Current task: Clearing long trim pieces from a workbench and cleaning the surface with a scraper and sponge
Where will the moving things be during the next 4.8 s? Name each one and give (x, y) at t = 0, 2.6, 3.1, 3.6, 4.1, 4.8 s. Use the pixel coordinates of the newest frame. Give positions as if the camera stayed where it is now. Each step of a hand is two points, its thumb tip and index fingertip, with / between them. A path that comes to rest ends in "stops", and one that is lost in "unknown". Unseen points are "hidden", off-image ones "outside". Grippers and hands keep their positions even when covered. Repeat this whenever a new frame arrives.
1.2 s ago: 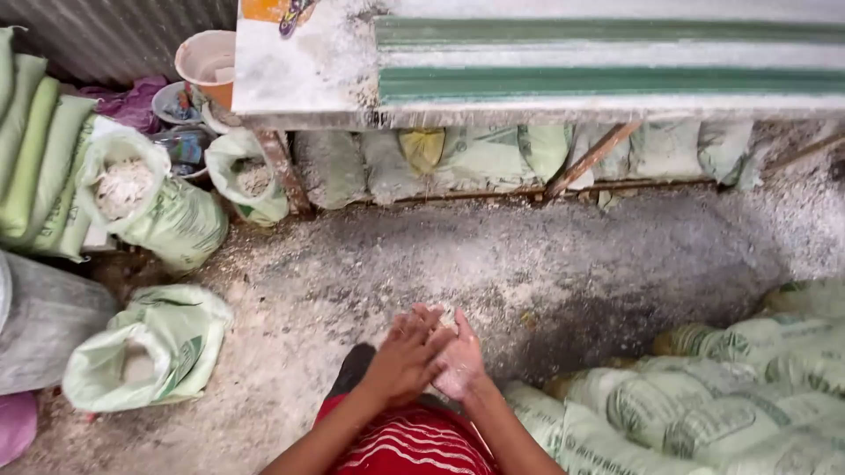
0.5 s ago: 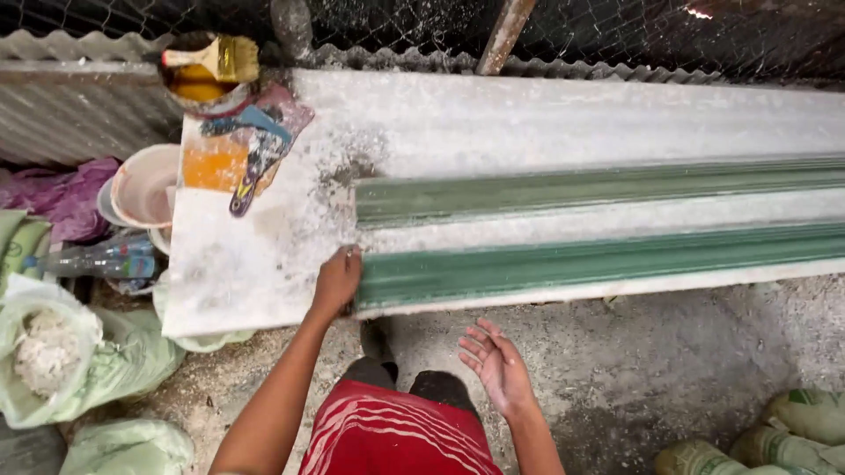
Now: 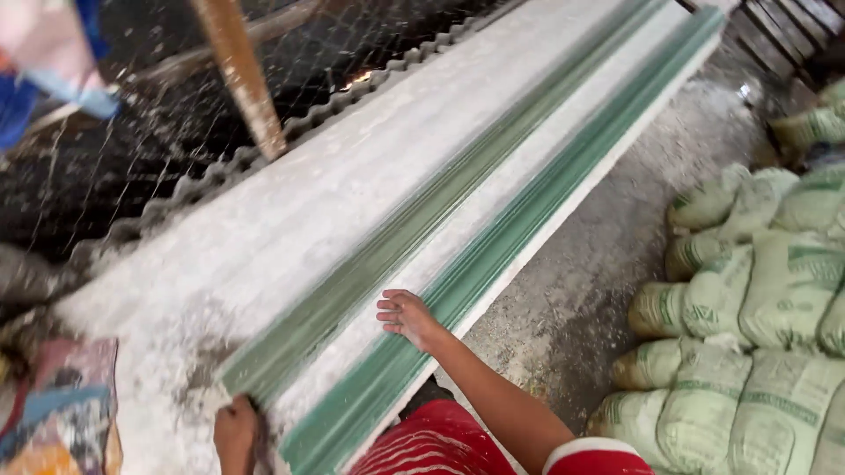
olive green long trim mold: (442, 198) (424, 152) (415, 162) (440, 46) (344, 75) (334, 109)
dark green long trim mold: (508, 237) (508, 237) (508, 237) (508, 237) (499, 245) (487, 253)
left hand: (240, 397)/(240, 411) (324, 269)/(333, 243) (302, 260)/(305, 228) (257, 218)/(229, 198) (252, 166)/(191, 155) (297, 402)/(268, 413)
right hand: (392, 297)/(385, 293) (482, 195)/(463, 172) (511, 110)/(517, 105) (460, 44)/(470, 43) (452, 26)/(465, 25) (518, 207)/(518, 199)

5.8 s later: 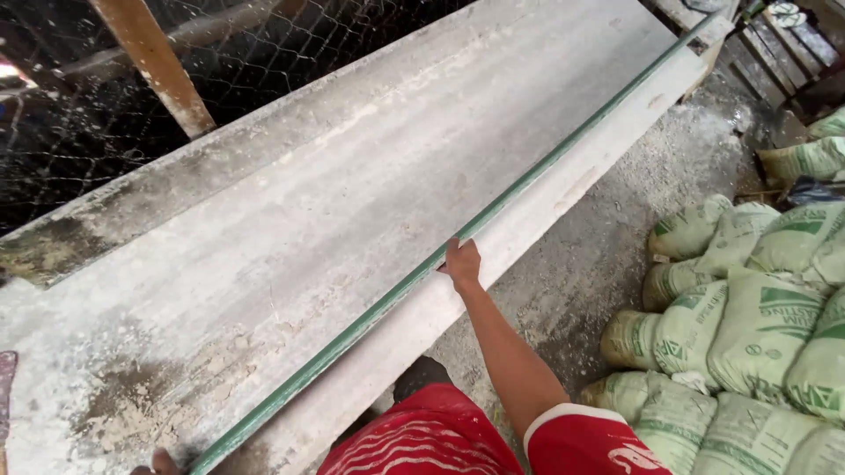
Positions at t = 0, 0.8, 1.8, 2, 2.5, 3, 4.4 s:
dark green long trim mold: (469, 231) (524, 173) (301, 73) (298, 71) (288, 67) outside outside
left hand: (183, 417)/(143, 430) (389, 347)/(362, 337) (218, 156)/(221, 122) (217, 153)/(221, 121) (215, 154)/(224, 121) (268, 169)/(242, 147) outside
right hand: (455, 240)/(462, 247) (551, 194)/(554, 171) (435, 74)/(452, 68) (447, 77)/(451, 78) (434, 62)/(448, 62) (396, 124)/(394, 118) (278, 445)/(266, 431)

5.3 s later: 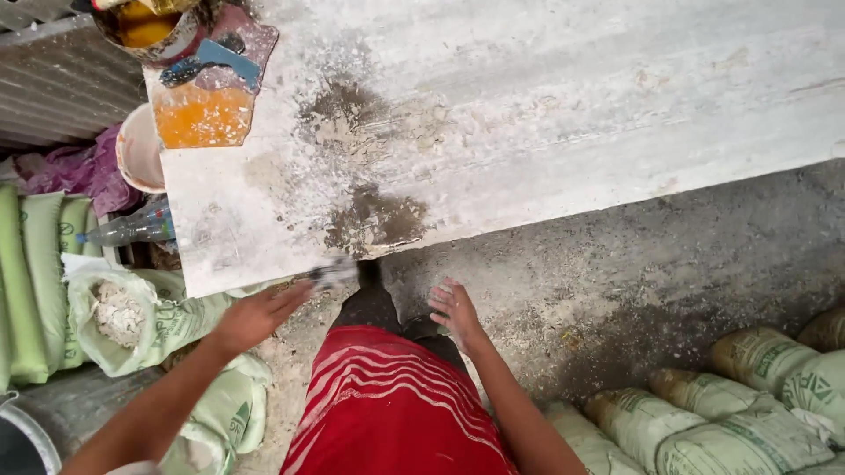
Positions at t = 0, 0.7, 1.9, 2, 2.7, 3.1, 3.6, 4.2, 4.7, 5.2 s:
putty knife with purple and yellow handle: (317, 278) (334, 260) (455, 234) (451, 231) (327, 157) (255, 164) (227, 103) (204, 144) (201, 119) (201, 119)
orange flat plastic scraper: (202, 119) (202, 119) (202, 119) (202, 119) (202, 119) (202, 119) (213, 134) (155, 144) (198, 217) (242, 194)
left hand: (286, 309)/(311, 291) (289, 282)/(323, 272) (428, 251)/(443, 245) (435, 248)/(452, 239) (313, 186)/(327, 166) (234, 170)/(254, 180) (180, 140)/(178, 146) (142, 160)/(147, 166) (179, 213)/(184, 210) (231, 183)/(223, 175)
right hand: (454, 282)/(445, 280) (475, 288)/(462, 283) (457, 278)/(454, 276) (456, 275)/(459, 272) (379, 206)/(382, 197) (255, 177)/(271, 180) (219, 116)/(249, 113) (208, 150)/(225, 161) (234, 123)/(248, 110) (446, 199)/(453, 199)

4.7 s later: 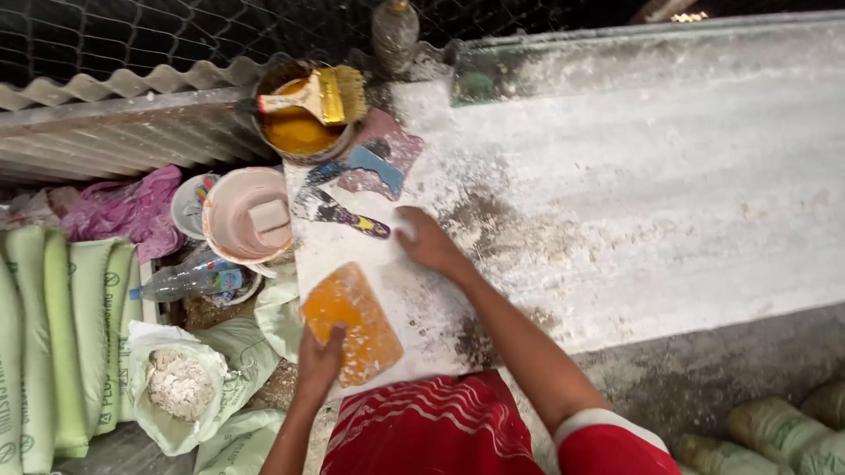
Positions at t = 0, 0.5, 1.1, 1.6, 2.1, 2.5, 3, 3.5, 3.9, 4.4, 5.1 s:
orange flat plastic scraper: (353, 323) (381, 292) (514, 235) (556, 238) (441, 324) (636, 310) (425, 269) (681, 252) (541, 267) (621, 236) (573, 190)
left hand: (342, 323)/(331, 311) (378, 284)/(360, 270) (501, 215)/(483, 195) (556, 217)/(528, 201) (437, 311)/(431, 316) (636, 299)/(609, 272) (420, 258)/(395, 248) (688, 236)/(648, 219) (525, 259)/(521, 254) (625, 216)/(611, 201) (599, 179)/(593, 180)
right hand: (396, 231)/(399, 212) (613, 329)/(606, 322) (607, 280)/(594, 273) (705, 253)/(690, 248) (747, 313)/(740, 303) (677, 328)/(687, 311) (809, 356)/(805, 347) (789, 248)/(778, 233) (761, 282)/(745, 266) (751, 272)/(736, 257) (762, 269)/(749, 254)

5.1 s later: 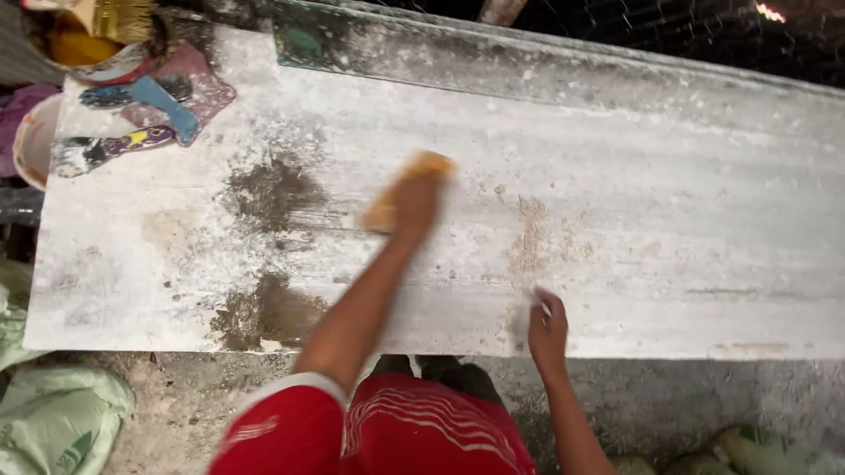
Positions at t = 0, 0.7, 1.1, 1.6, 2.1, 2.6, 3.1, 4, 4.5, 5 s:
orange flat plastic scraper: (407, 191) (414, 201) (609, 223) (544, 289) (396, 255) (626, 287) (625, 335) (534, 339) (698, 252) (639, 201)
left hand: (430, 185)/(427, 186) (424, 191)/(415, 172) (620, 210)/(606, 187) (567, 296)/(556, 284) (400, 247)/(396, 250) (626, 277)/(623, 260) (624, 324)/(615, 320) (538, 336)/(519, 330) (696, 265)/(692, 219) (641, 204)/(637, 192)
right hand: (537, 304)/(537, 288) (635, 306)/(635, 295) (643, 293)/(646, 274) (661, 299)/(661, 278) (795, 398)/(796, 389) (721, 357)/(717, 342) (748, 374)/(700, 373) (809, 350)/(784, 341) (788, 302)/(766, 296) (735, 259)/(719, 247)

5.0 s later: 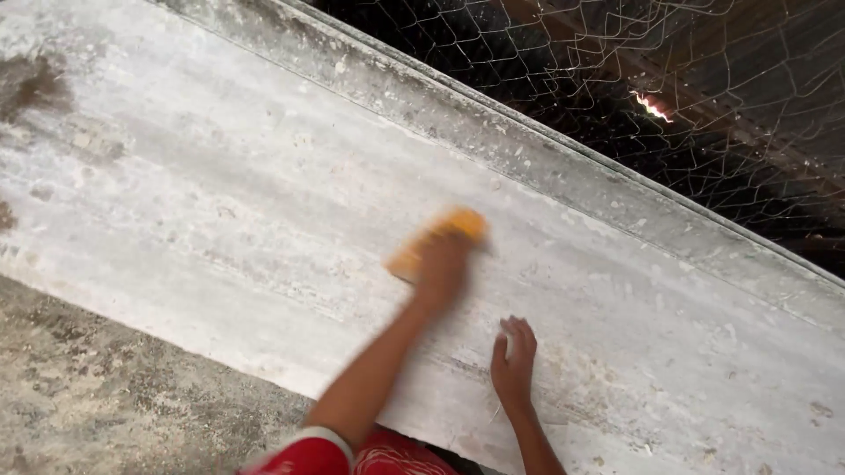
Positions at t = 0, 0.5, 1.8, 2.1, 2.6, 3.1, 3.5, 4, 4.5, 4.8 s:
orange flat plastic scraper: (438, 243) (248, 154) (595, 325) (450, 376) (455, 393) (549, 448) (541, 378) (541, 336) (530, 358) (493, 411)
left hand: (438, 247)/(440, 233) (277, 143)/(264, 144) (598, 343)/(598, 314) (471, 377)/(459, 376) (440, 393)/(448, 386) (543, 445)/(532, 416) (536, 372)/(540, 369) (549, 338)/(551, 315) (534, 353)/(534, 338) (497, 391)/(502, 369)
right hand: (502, 337)/(502, 322) (500, 302)/(518, 282) (727, 468)/(722, 447) outside outside outside outside outside/(654, 468) (664, 467)/(653, 451) outside/(654, 457)

